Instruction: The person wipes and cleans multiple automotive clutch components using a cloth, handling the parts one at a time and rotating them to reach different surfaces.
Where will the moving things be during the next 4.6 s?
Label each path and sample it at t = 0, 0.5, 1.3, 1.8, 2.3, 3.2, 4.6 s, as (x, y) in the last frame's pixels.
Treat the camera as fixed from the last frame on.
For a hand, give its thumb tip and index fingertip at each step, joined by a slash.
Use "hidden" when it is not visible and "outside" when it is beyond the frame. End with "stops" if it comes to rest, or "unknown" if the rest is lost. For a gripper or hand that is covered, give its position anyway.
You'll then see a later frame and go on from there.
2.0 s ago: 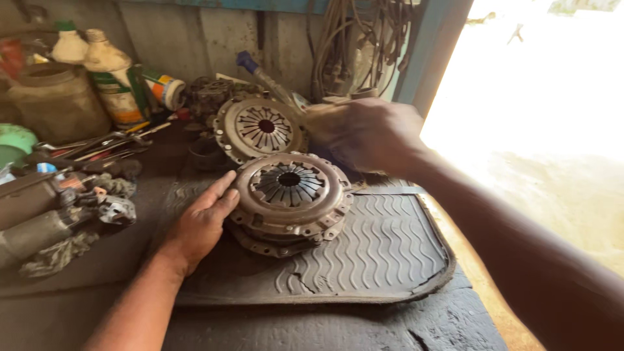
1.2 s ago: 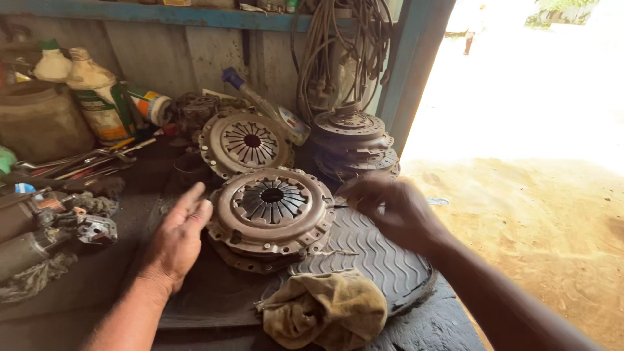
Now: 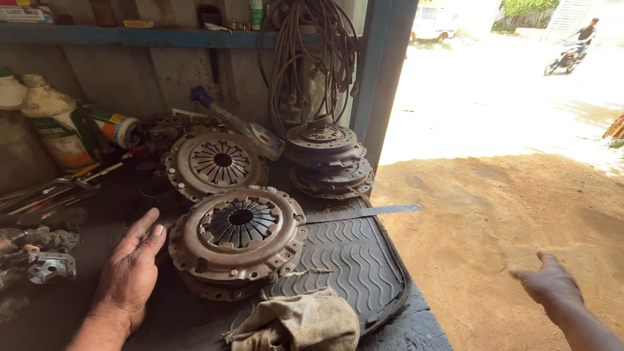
beige cleaning cloth: (297, 323) (297, 323) (297, 323) (297, 323) (297, 323) (225, 333) (346, 194)
left hand: (160, 227)/(156, 212) (161, 226)/(157, 212) (165, 226)/(162, 210) (165, 228)/(161, 210) (164, 227)/(160, 211) (189, 231)/(178, 216) (189, 232)/(178, 216)
right hand: (529, 246)/(522, 250) (362, 196)/(370, 198) (391, 194)/(389, 192) (472, 214)/(470, 198) (335, 216)/(320, 211) (260, 347)/(207, 340) (341, 201)/(348, 195)

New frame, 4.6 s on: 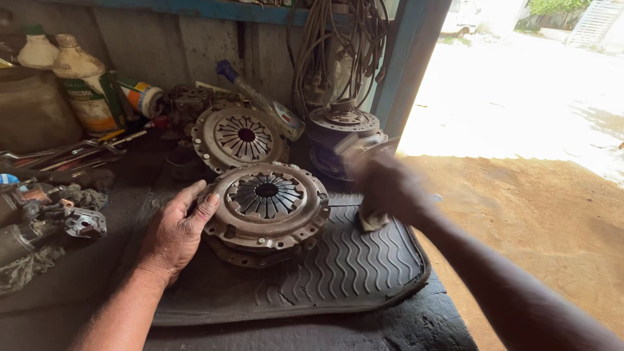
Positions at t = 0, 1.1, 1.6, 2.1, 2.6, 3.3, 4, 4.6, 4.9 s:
beige cleaning cloth: (366, 175) (287, 289) (157, 159) (172, 206) (322, 302) (162, 335) (221, 208) (250, 167) (290, 201)
round metal clutch pressure plate: (266, 203) (258, 203) (252, 211) (252, 211) (252, 211) (252, 211) (249, 195) (250, 204) (243, 199)
left hand: (217, 197)/(203, 183) (208, 190)/(197, 178) (71, 169)/(101, 178) (105, 160)/(119, 170) (186, 179)/(170, 172) (200, 197)/(197, 180) (220, 205)/(207, 184) (208, 197)/(203, 182) (210, 193)/(204, 179)
right hand: (362, 181)/(369, 176) (310, 308)/(294, 279) (170, 162)/(173, 160) (151, 256)/(152, 233) (359, 305)/(326, 293) outside/(145, 321) (272, 206)/(262, 192) (271, 171)/(268, 168) (311, 221)/(291, 205)

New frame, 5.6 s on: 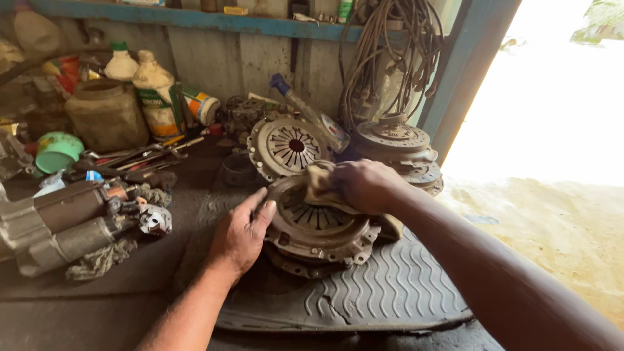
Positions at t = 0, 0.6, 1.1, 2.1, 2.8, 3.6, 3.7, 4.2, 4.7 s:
beige cleaning cloth: (327, 185) (292, 311) (275, 325) (313, 336) (239, 300) stops
round metal clutch pressure plate: (320, 214) (317, 210) (318, 215) (316, 213) (316, 209) (316, 201) stops
left hand: (272, 202)/(263, 189) (272, 199)/(259, 185) (257, 196)/(253, 187) (320, 319)/(319, 279) (264, 190)/(260, 197) (255, 194)/(251, 200) stops
right hand: (330, 189)/(334, 189) outside/(305, 331) (375, 210)/(366, 200) (384, 205)/(377, 203) (370, 209)/(359, 211) (389, 214)/(383, 218) (383, 213)/(378, 221) (378, 205)/(376, 215) (379, 208)/(381, 218)

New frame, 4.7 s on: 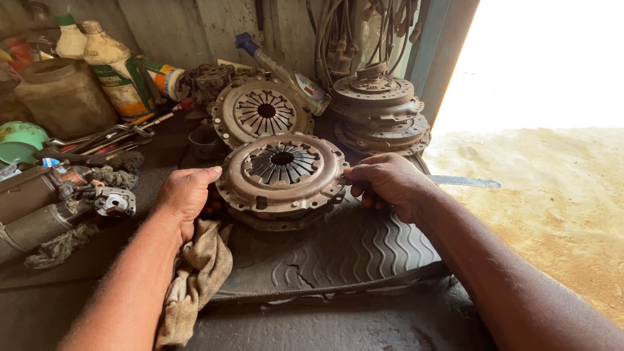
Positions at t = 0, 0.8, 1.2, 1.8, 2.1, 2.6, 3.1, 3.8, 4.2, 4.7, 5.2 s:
left hand: (219, 168)/(221, 173) (223, 168)/(226, 175) (220, 168)/(224, 178) (220, 172)/(228, 186) (220, 174)/(230, 184) (225, 176)/(230, 186) (225, 178)/(229, 182) (228, 199)/(235, 205) (225, 192)/(230, 193) (230, 186)/(238, 193) (224, 176)/(230, 190)
right hand: (347, 170)/(351, 180) (350, 169)/(351, 181) (399, 152)/(396, 150) (350, 206)/(356, 177) (356, 198)/(363, 154) (350, 206)/(345, 183) (348, 206)/(343, 181) (346, 204)/(345, 182) (345, 204)/(344, 183) (343, 203)/(343, 182) (353, 202)/(352, 176)

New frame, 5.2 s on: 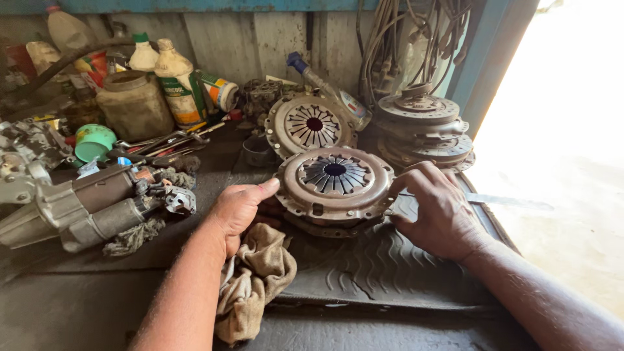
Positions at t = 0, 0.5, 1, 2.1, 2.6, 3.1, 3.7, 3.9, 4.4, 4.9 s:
left hand: (274, 184)/(278, 197) (276, 181)/(274, 194) (285, 173)/(283, 180) (276, 187)/(278, 197) (277, 191)/(279, 199) (278, 188)/(279, 197) (258, 158)/(268, 167) (260, 144)/(276, 162) (269, 141)/(281, 160) (265, 140)/(285, 161)
right hand: (399, 215)/(400, 189) (398, 198)/(397, 202) (399, 188)/(398, 179) (410, 191)/(397, 181) (404, 187)/(393, 178) (398, 191)/(392, 180) (387, 216)/(398, 166) (383, 214)/(392, 167) (388, 208)/(399, 158) (385, 210)/(399, 153)

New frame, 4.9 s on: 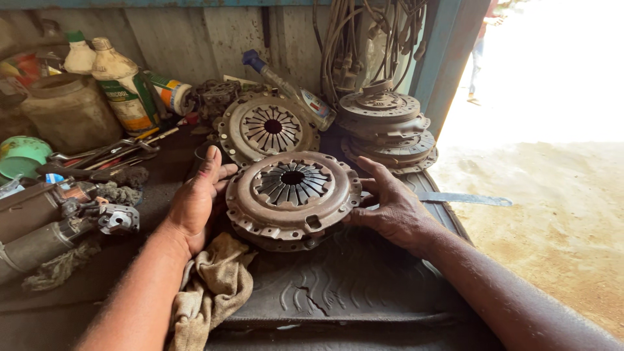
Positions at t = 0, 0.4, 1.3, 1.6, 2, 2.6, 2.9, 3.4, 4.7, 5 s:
left hand: (210, 149)/(240, 169) (209, 151)/(240, 169) (208, 155)/(241, 172) (207, 154)/(241, 173) (229, 170)/(238, 171) (234, 181)/(242, 171) stops
right hand: (343, 217)/(357, 156) (343, 217)/(356, 157) (374, 207)/(362, 193) (363, 194)/(357, 206) (359, 191)/(355, 207) (358, 193)/(356, 211) stops

